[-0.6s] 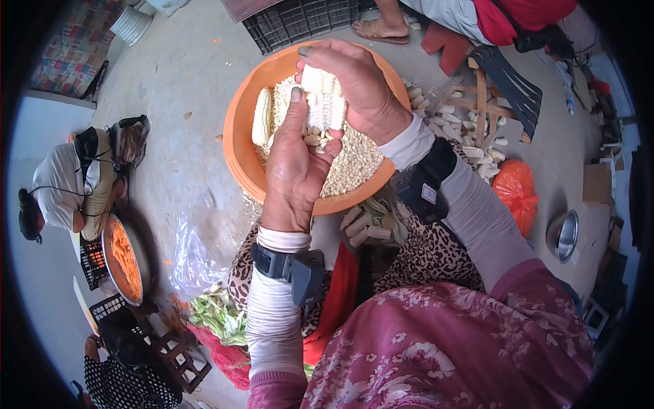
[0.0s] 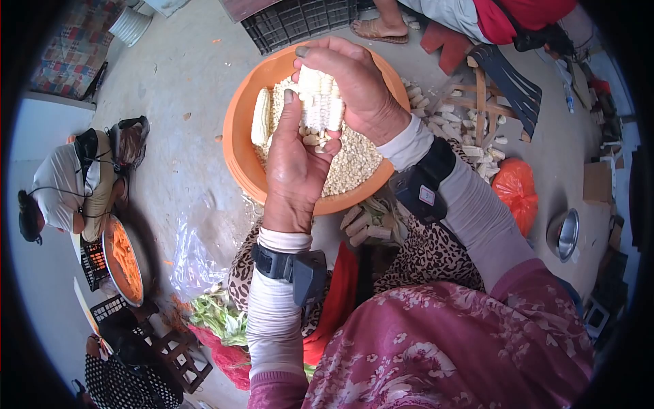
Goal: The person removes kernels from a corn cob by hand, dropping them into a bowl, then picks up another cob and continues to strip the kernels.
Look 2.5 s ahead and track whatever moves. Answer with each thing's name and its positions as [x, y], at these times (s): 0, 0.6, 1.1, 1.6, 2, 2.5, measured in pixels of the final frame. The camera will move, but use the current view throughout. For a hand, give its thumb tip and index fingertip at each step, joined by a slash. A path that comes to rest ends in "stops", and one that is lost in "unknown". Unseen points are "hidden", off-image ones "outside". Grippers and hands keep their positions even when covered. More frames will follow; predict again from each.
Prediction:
left hand: [289, 98]/[313, 90] [300, 94]/[319, 92] [304, 92]/[323, 99] [294, 92]/[319, 96] [296, 91]/[321, 101] [305, 89]/[322, 104]

